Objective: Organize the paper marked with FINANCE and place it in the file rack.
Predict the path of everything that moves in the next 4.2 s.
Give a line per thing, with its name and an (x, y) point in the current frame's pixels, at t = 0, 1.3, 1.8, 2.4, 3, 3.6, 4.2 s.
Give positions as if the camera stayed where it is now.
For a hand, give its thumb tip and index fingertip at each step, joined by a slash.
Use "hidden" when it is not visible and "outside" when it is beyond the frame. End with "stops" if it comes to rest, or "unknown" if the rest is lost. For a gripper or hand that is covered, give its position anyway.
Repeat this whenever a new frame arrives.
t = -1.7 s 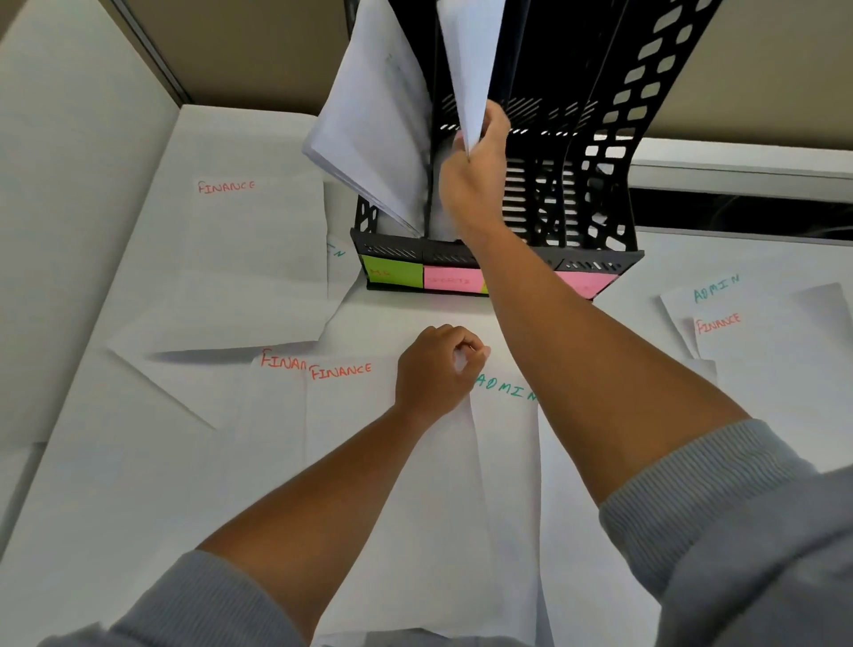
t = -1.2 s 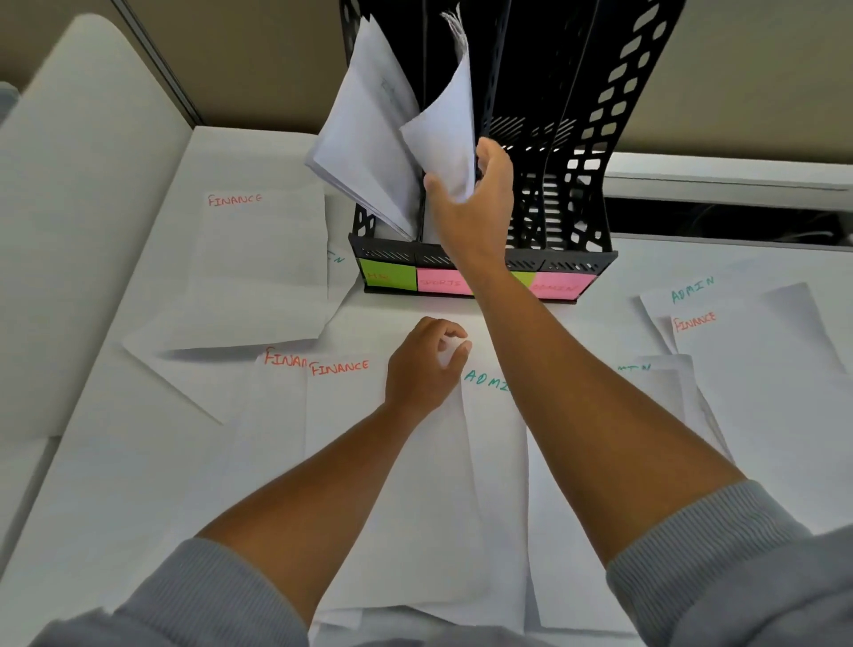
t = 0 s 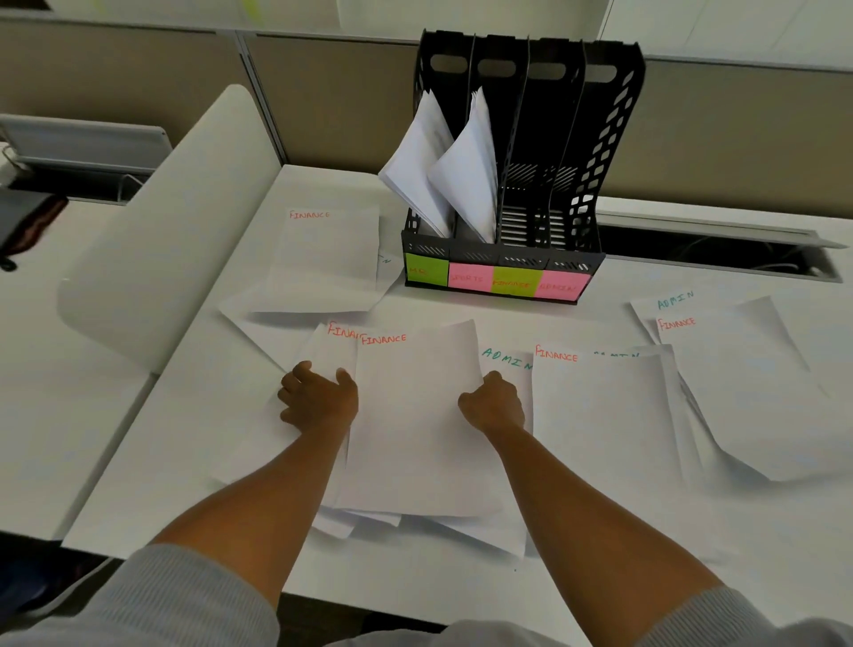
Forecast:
FINANCE sheet: (417, 418) (444, 390) (445, 375) (464, 411) (482, 471) (479, 494) hidden
FINANCE sheet: (309, 414) (418, 400) (424, 386) hidden hidden hidden hidden
FINANCE sheet: (323, 259) (323, 259) (326, 261) (399, 337) (434, 385) (450, 380) (461, 373)
left hand: (341, 372)/(305, 369) (367, 319)/(351, 289) (356, 310)/(343, 308) (475, 386)/(458, 385) (472, 355)/(465, 355) (400, 341)/(396, 345) (429, 339)/(403, 346)
right hand: (470, 399)/(481, 388) (484, 369)/(495, 372) (490, 356)/(494, 355) (496, 351)/(494, 361) (502, 395)/(508, 382) (518, 377)/(521, 374) (510, 379)/(515, 366)

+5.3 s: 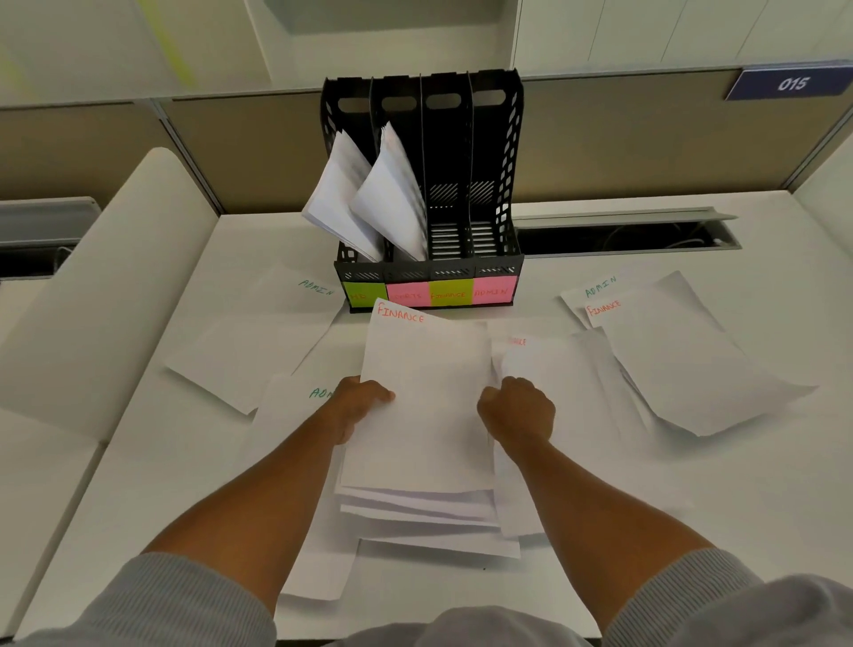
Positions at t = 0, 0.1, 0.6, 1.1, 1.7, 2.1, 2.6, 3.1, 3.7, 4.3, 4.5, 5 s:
FINANCE sheet: (424, 400) (426, 401) (422, 355) hidden hidden hidden hidden hidden hidden hidden hidden hidden
FINANCE sheet: (562, 427) (555, 422) (468, 418) (467, 408) (472, 408) (479, 403) (468, 392) (455, 411) (444, 425) hidden hidden hidden
FINANCE sheet: (682, 356) (682, 356) (682, 356) (682, 356) (696, 350) (691, 349) (618, 331) (526, 335) (496, 349) (444, 369) (447, 362) (444, 292)
left hand: (392, 396)/(384, 392) (400, 395)/(393, 390) (430, 358)/(425, 374) (440, 383)/(425, 378) (450, 371)/(442, 368) (458, 365)/(450, 360) (444, 357)/(436, 352) (436, 339)/(428, 334) (431, 353)/(427, 342) (377, 331)/(387, 346) (410, 328)/(404, 335) (430, 291)/(409, 277)
right hand: (499, 392)/(501, 409) (489, 384)/(494, 405) (439, 369)/(433, 383) (532, 338)/(536, 339) (587, 321)/(610, 318) (604, 311)/(606, 315) (514, 311)/(523, 319) (438, 317)/(449, 329) (440, 318)/(441, 318) (488, 329)/(498, 339) (480, 341)/(487, 341) (484, 297)/(494, 291)

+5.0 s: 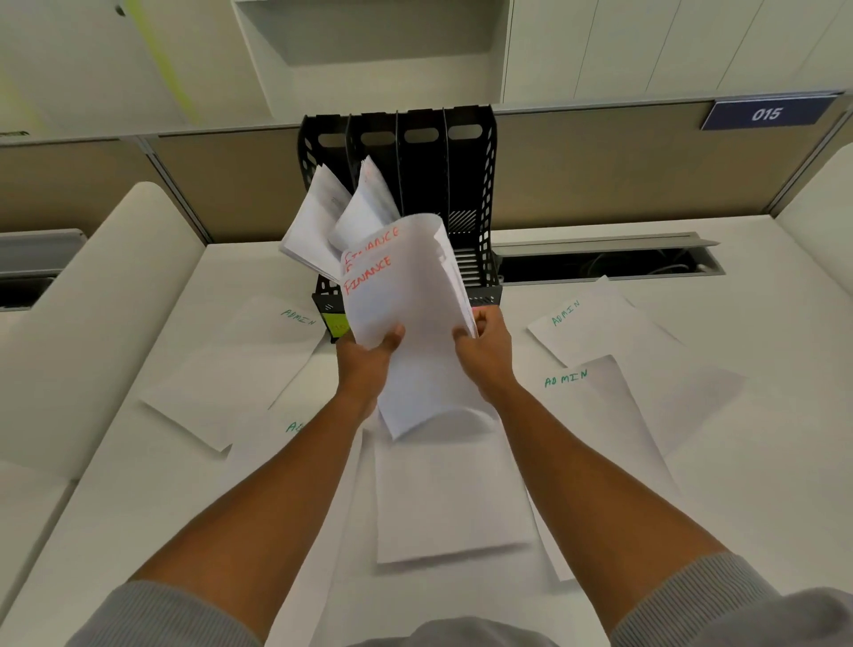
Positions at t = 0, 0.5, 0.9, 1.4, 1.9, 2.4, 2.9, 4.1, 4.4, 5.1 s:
FINANCE sheet: (416, 327) (421, 330) (420, 314) (415, 336) (422, 321) (430, 304) (430, 341) (452, 172) (446, 174) (417, 211)
left hand: (402, 326)/(382, 312) (406, 328)/(378, 310) (400, 319)/(372, 301) (349, 270)/(362, 280) (361, 258)/(352, 267) (405, 316)/(386, 299) (405, 340)/(393, 326) (417, 389)/(403, 367) (413, 392)/(404, 372) (401, 360)/(380, 346)
right hand: (458, 331)/(467, 325) (452, 332)/(467, 314) (453, 320)/(466, 308) (458, 335)/(465, 326) (470, 319)/(477, 308) (466, 308)/(476, 293) (462, 350)/(471, 331) (483, 239)/(474, 222) (465, 227)/(457, 206) (424, 250)/(429, 229)

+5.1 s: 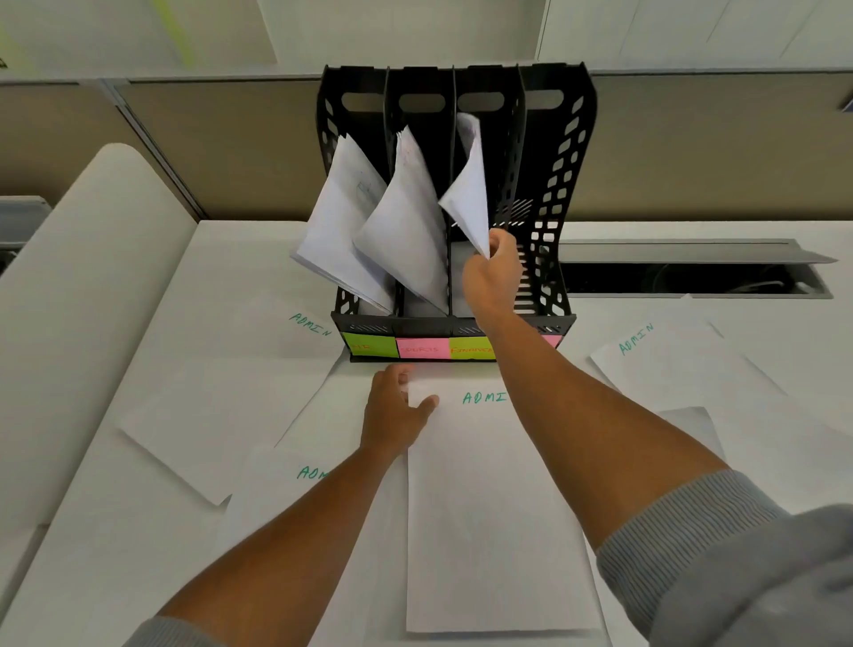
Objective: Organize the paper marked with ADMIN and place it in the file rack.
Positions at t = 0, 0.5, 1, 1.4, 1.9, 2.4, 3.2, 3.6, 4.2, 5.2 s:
FINANCE sheet: (469, 207) (466, 227) stops
ADMIN sheet: (493, 496) (491, 499) (433, 458) (375, 513) (351, 537) (383, 512) (414, 475) (410, 478) (465, 492) hidden
ADMIN sheet: (287, 534) (287, 534) (287, 534) (287, 534) (265, 605) (294, 591) (388, 521) (384, 523) hidden hidden
ADMIN sheet: (233, 396) (233, 396) (233, 396) (233, 396) (233, 396) (233, 396) (232, 395) (241, 396) (377, 492) (445, 497)
left hand: (437, 394)/(411, 372) (421, 385)/(414, 378) (360, 384)/(360, 378) (312, 400)/(307, 392) (278, 439)/(264, 441) (296, 438)/(295, 418) (314, 415)/(284, 390) (301, 421)/(298, 384) (436, 448)/(420, 425) (406, 444)/(387, 429)
right hand: (478, 263)/(485, 233) (456, 293)/(477, 270) (476, 376)/(518, 373) (414, 470)/(422, 455) (393, 494)/(408, 471) (408, 470)/(420, 449) (445, 443)/(462, 425) (449, 439)/(460, 427) (464, 427)/(469, 428) (514, 453)/(510, 433)

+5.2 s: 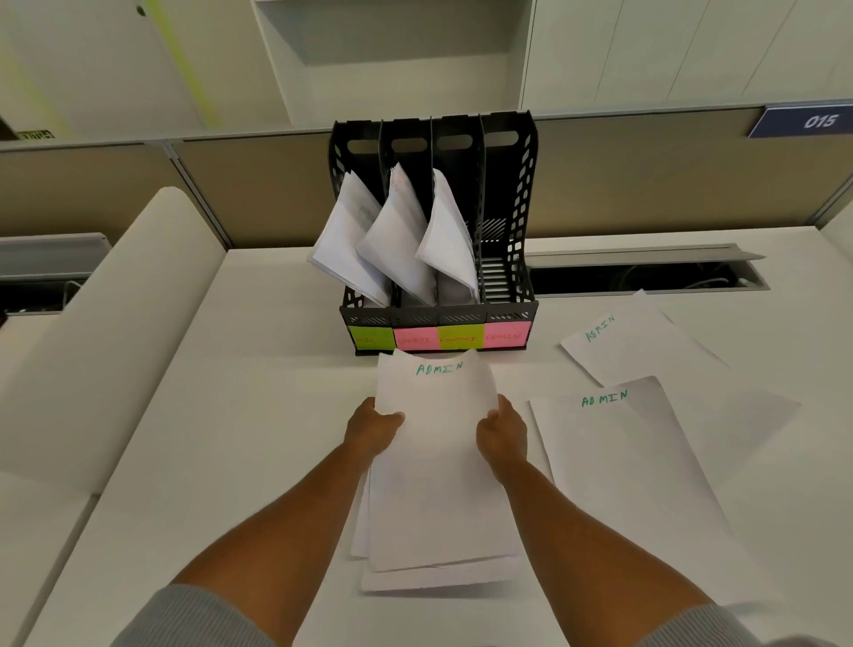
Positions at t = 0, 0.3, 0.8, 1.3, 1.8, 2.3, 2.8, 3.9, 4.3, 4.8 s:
ADMIN sheet: (437, 460) (463, 461) (477, 460) (452, 439) hidden hidden hidden hidden hidden hidden
ADMIN sheet: (633, 480) (635, 482) (634, 482) (522, 450) (524, 463) (539, 456) (538, 453) hidden hidden hidden
ADMIN sheet: (677, 376) (677, 376) (677, 376) (677, 376) (677, 376) (679, 383) (682, 388) (541, 448) (508, 431) (484, 408)
left hand: (402, 414)/(387, 406) (419, 414)/(410, 412) (432, 415)/(425, 410) (451, 390)/(450, 392) (483, 415)/(470, 409) (491, 405)/(480, 399) (491, 405)/(482, 398) (489, 411)/(475, 405) (463, 389)/(454, 388) (461, 377)/(447, 371)
right hand: (494, 417)/(491, 404) (535, 425)/(552, 417) (546, 424)/(550, 425) (476, 392)/(470, 390) (560, 377)/(563, 376) (610, 403)/(628, 389) (621, 405)/(625, 400) (520, 420)/(526, 427) (555, 395)/(576, 401) (529, 402)/(537, 394)

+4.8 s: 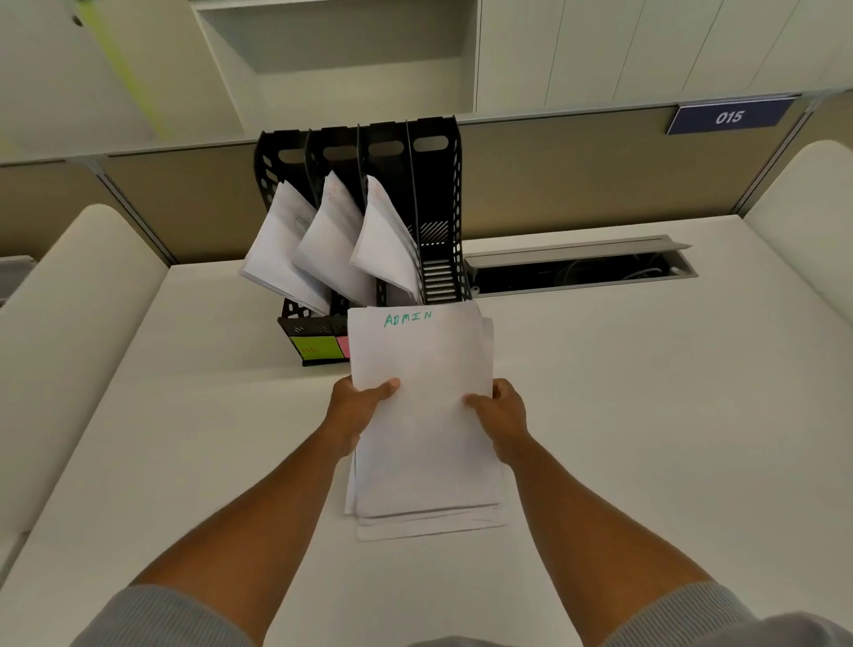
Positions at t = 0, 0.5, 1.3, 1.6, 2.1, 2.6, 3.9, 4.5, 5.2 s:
ADMIN sheet: (424, 410) (412, 319) (407, 326) (407, 328) (410, 329) (414, 325) (437, 226) (466, 170) (451, 171)
left hand: (399, 380)/(387, 376) (400, 303)/(382, 292) (380, 295)/(366, 291) (336, 262)/(354, 268) (327, 258)/(356, 269) (383, 325)/(370, 316) (382, 365)/(384, 359) (404, 376)/(410, 372) (406, 374)/(415, 372)
right hand: (468, 400)/(477, 392) (438, 319)/(455, 306) (450, 326)/(457, 311) (445, 318)/(455, 309) (450, 311)/(457, 301) (448, 311)/(456, 299) (495, 257)/(478, 253) (502, 220)/(505, 201) (475, 213)/(475, 198)

